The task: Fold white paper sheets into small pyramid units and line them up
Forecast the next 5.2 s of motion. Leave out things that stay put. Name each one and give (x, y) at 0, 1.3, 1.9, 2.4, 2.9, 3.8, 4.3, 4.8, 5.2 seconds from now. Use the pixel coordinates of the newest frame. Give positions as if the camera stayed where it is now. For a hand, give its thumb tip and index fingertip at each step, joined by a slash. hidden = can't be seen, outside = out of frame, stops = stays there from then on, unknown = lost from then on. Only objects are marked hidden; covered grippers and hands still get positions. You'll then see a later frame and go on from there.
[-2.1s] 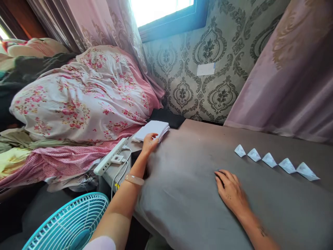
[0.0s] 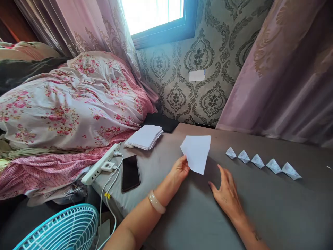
white paper sheet: (197, 152) (205, 168) (206, 174) (210, 171) (209, 169) (209, 172) (210, 172) (209, 170) (210, 173)
left hand: (188, 154)/(189, 154) (194, 169)/(193, 168) (186, 168)/(192, 167) (190, 175)/(190, 177) (192, 170)/(188, 174) (209, 186)/(212, 177) (209, 184)/(211, 177) (207, 172)/(207, 172) (205, 174)/(204, 162)
right hand: (212, 179)/(218, 165) (227, 185)/(212, 177) (229, 194)/(213, 186) (223, 184)/(224, 193) (223, 181)/(227, 192) (223, 183)/(225, 187) (225, 184)/(220, 177) (210, 168)/(206, 163) (204, 163)/(203, 158)

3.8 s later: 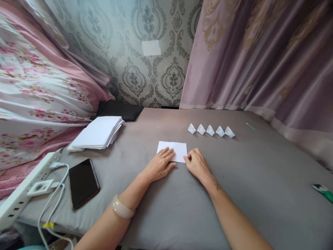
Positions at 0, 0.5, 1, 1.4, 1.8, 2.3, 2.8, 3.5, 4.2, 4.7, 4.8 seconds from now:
white paper sheet: (173, 151) (174, 151) (173, 149) (175, 151) (170, 151) (174, 151) (182, 143) (179, 152) (180, 154) (180, 150) (179, 149)
left hand: (174, 164)/(177, 154) (175, 162)/(177, 155) (173, 152)/(174, 151) (171, 154)/(170, 142) (168, 153)/(165, 143) (180, 165)/(179, 154) (169, 145)/(171, 145) (170, 148)/(168, 147) (168, 158)/(173, 158) (169, 155)/(169, 156) (170, 153)/(169, 156)
right hand: (186, 157)/(188, 159) (188, 157)/(184, 152) (174, 148)/(171, 143) (168, 145)/(169, 140) (175, 153)/(176, 145) (183, 153)/(180, 147) (199, 141)/(195, 140) (187, 150)/(187, 144) (191, 156)/(186, 155) (188, 153)/(188, 155) (188, 152)/(188, 156)

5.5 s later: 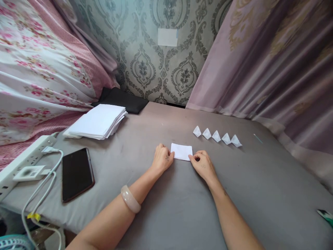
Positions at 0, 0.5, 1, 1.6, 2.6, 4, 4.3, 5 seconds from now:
left hand: (172, 153)/(170, 157) (172, 154)/(170, 157) (172, 154)/(170, 157) (174, 156)/(179, 152) (174, 156)/(178, 150) (172, 157)/(171, 151) (173, 154)/(175, 155) (172, 159)/(173, 158)
right hand: (190, 156)/(192, 161) (190, 156)/(192, 161) (190, 157)/(192, 161) (191, 158)/(185, 150) (179, 165)/(178, 153) (189, 160)/(190, 147) (192, 157)/(198, 142) (185, 165)/(183, 165)

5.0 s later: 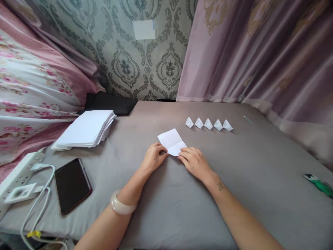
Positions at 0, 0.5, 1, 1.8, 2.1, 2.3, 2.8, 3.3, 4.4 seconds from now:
left hand: (167, 154)/(169, 152) (167, 150)/(167, 151) (167, 149)/(166, 151) (166, 148)/(163, 151) (165, 148)/(163, 149) (165, 148)/(167, 147) (165, 149)/(172, 148) (165, 148)/(161, 137) (169, 166)/(163, 149)
right hand: (180, 157)/(178, 157) (182, 150)/(181, 153) (181, 149)/(183, 152) (182, 149)/(184, 152) (182, 149)/(186, 153) (183, 150)/(189, 153) (169, 159)/(170, 150) (178, 160)/(182, 156) (184, 155)/(176, 151)

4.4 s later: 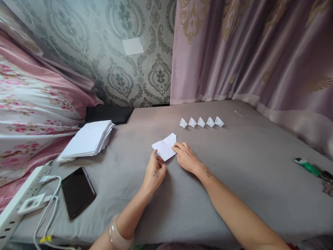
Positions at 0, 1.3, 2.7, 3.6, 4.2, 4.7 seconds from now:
left hand: (165, 164)/(159, 150) (169, 151)/(169, 151) (163, 146)/(161, 149) (177, 166)/(169, 154) (162, 149)/(164, 148) (169, 153)/(171, 154)
right hand: (179, 153)/(171, 150) (183, 158)/(172, 158) (180, 154)/(171, 158) (180, 155)/(167, 152) (173, 162)/(166, 159) (183, 145)/(178, 145)

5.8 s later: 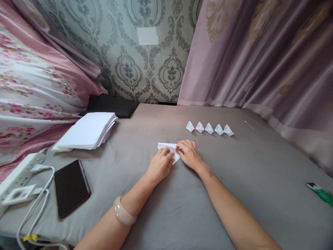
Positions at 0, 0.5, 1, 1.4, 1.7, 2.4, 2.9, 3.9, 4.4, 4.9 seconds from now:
left hand: (173, 159)/(175, 156) (173, 159)/(170, 145) (174, 160)/(170, 152) (172, 161)/(169, 153) (162, 160)/(161, 153) (159, 146)/(161, 148) (160, 149)/(161, 151) (163, 147)/(159, 146) (159, 148)/(159, 146) (164, 147)/(162, 143)
right hand: (179, 150)/(176, 150) (177, 150)/(173, 150) (179, 153)/(173, 151) (187, 155)/(180, 153) (190, 157)/(182, 153) (182, 151)/(179, 149) (188, 153)/(179, 150) (175, 148)/(185, 146) (184, 151)/(185, 145) (185, 151)/(187, 138)

